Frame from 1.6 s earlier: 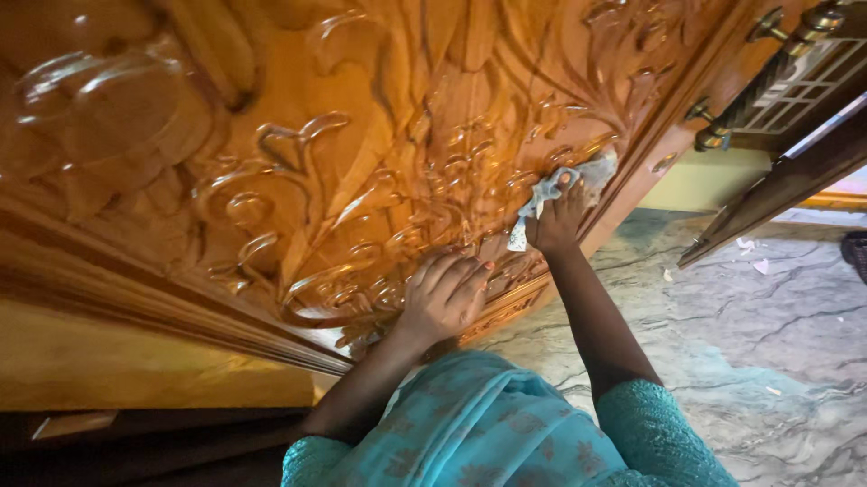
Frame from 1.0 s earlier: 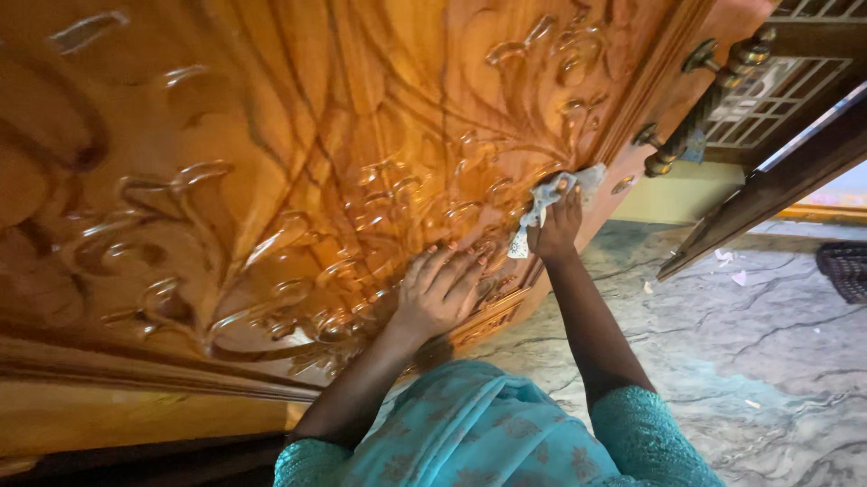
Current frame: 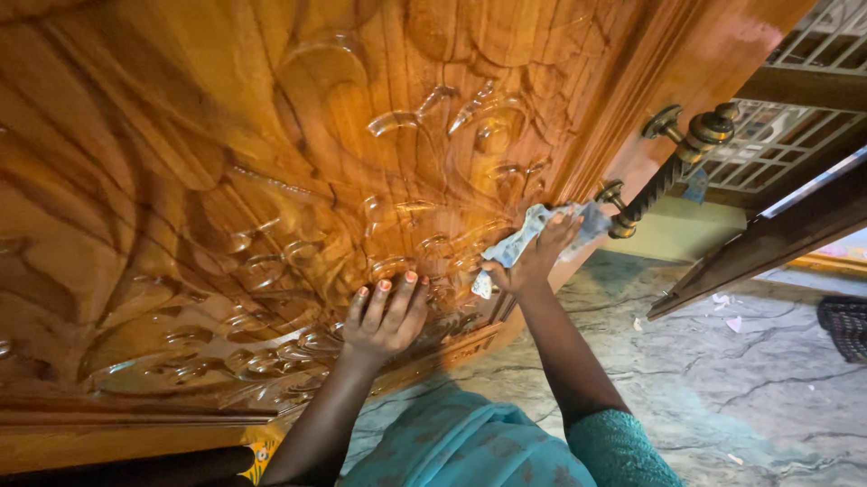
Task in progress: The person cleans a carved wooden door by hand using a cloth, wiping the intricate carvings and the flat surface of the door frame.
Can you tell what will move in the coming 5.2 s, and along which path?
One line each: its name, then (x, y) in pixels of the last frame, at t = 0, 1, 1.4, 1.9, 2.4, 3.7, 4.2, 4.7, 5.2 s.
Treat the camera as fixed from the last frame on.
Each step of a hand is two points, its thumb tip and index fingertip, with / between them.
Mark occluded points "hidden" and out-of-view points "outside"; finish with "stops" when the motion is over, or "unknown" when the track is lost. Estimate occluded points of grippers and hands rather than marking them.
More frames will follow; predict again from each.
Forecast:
light blue patterned cloth: (542, 238) (522, 275) (519, 272) (534, 246) (558, 208) (537, 232) (548, 224) (531, 265) (513, 255)
right hand: (484, 267)/(533, 233) (513, 285)/(514, 272) (493, 286)/(515, 265) (486, 264)/(511, 241) (495, 235)/(531, 198) (493, 251)/(538, 206) (491, 241)/(544, 201) (501, 272)/(520, 245) (486, 276)/(501, 231)

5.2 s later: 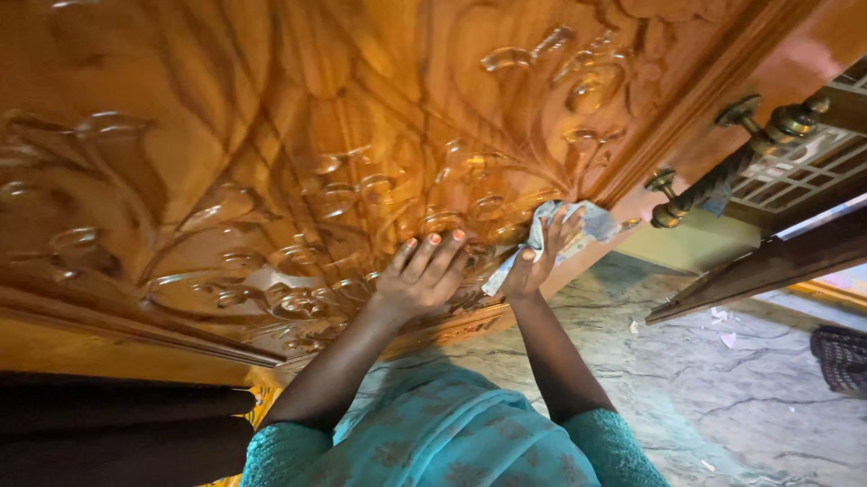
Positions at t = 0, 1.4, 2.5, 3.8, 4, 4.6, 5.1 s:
light blue patterned cloth: (555, 238) (362, 275) (229, 292) (109, 260) (59, 250) (207, 294) (202, 297)
left hand: (462, 261)/(462, 244) (264, 334)/(259, 324) (220, 348)/(178, 296) (209, 250)/(126, 239) (166, 232)/(93, 217) (262, 279)/(237, 262) (254, 290)/(232, 266)
right hand: (525, 254)/(546, 212) (331, 292)/(332, 250) (219, 326)/(216, 303) (325, 258)/(318, 237) (318, 262)/(310, 241) (310, 269)/(300, 250) (306, 274)/(296, 255)

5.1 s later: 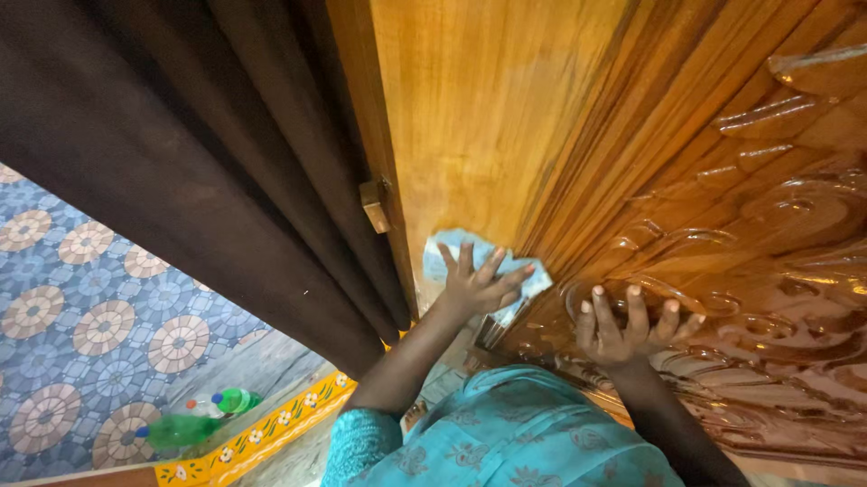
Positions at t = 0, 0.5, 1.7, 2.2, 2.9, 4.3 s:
light blue patterned cloth: (485, 271) (526, 136) (484, 267) (516, 152) (466, 182) (486, 204)
left hand: (525, 289)/(534, 264) (558, 154)/(613, 116) (528, 284)/(534, 263) (579, 184)/(588, 126) (541, 199)/(502, 142) (551, 216)/(530, 173)

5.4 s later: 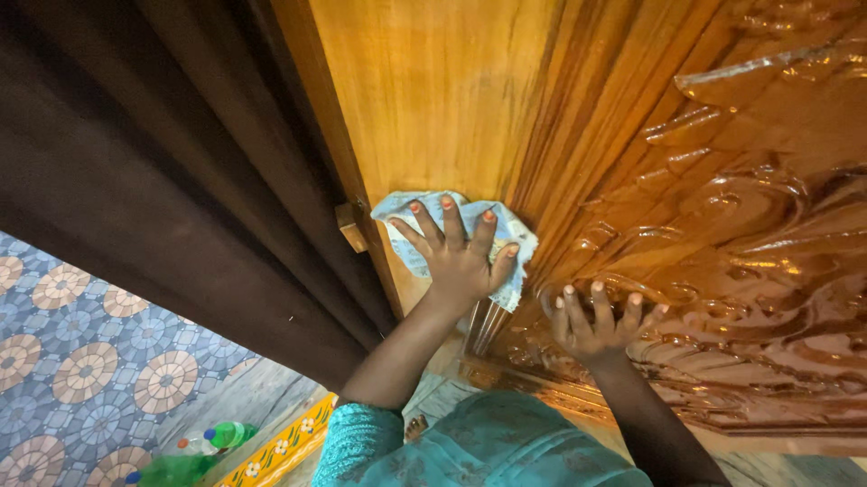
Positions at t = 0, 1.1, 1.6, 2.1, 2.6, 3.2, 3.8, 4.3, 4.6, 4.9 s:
light blue patterned cloth: (455, 241) (454, 166) (421, 156) (429, 170) (523, 178) (497, 218) (426, 159) (431, 242) (439, 253) (434, 202)
left hand: (515, 244)/(489, 212) (538, 171)/(503, 111) (506, 166)/(450, 99) (470, 176)/(445, 123) (573, 187)/(559, 130) (557, 235)/(538, 180) (516, 171)/(452, 106) (492, 245)/(445, 213) (492, 252)/(457, 223) (502, 204)/(457, 162)

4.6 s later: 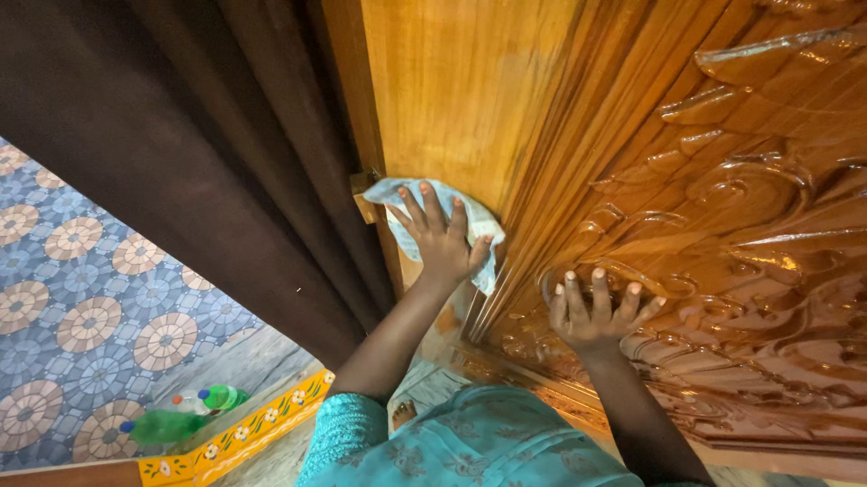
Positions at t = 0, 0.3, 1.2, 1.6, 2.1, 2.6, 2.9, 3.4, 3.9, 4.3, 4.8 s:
light blue patterned cloth: (438, 226) (436, 171) (435, 245) (434, 279) (439, 229) (451, 246) (459, 274) (551, 246) (524, 289) (665, 299) (676, 298)
left hand: (490, 231)/(458, 197) (505, 180)/(463, 130) (482, 259)/(455, 229) (469, 284)/(459, 259) (488, 243)/(468, 210) (483, 254)/(475, 228) (492, 287)/(478, 252) (596, 262)/(603, 226) (548, 299)/(551, 273) (672, 329)/(707, 297) (647, 336)/(673, 322)
right hand: (563, 288)/(570, 270) (563, 289)/(569, 271) (561, 288)/(569, 269) (561, 285)/(568, 267) (564, 290)/(572, 271) (566, 290)/(577, 275) (566, 291)/(572, 274) (588, 332)/(594, 319) (616, 354)/(620, 345) (638, 399)/(663, 376) (627, 300)/(657, 278)

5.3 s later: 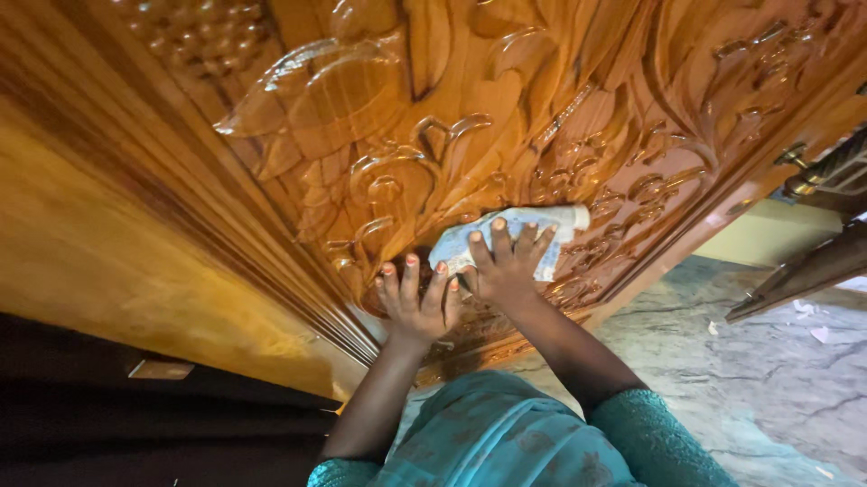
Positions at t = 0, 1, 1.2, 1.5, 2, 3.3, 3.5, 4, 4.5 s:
light blue patterned cloth: (509, 241) (674, 194) (704, 194) (681, 193) (758, 142) (636, 201) (589, 210) (470, 258) (450, 226)
left hand: (452, 282)/(439, 262) (551, 261)/(549, 231) (553, 249)/(551, 221) (550, 247)/(549, 220) (513, 243)/(508, 217) (382, 278)/(371, 257) (377, 282)/(363, 262) (401, 308)/(391, 283) (416, 331)/(381, 304)
right hand: (460, 265)/(473, 233) (649, 204)/(695, 175) (678, 204)/(725, 179) (622, 209)/(673, 168) (721, 149)/(778, 110) (616, 198)/(654, 188) (575, 210)/(609, 194) (433, 288)/(436, 255) (404, 262)/(406, 228)

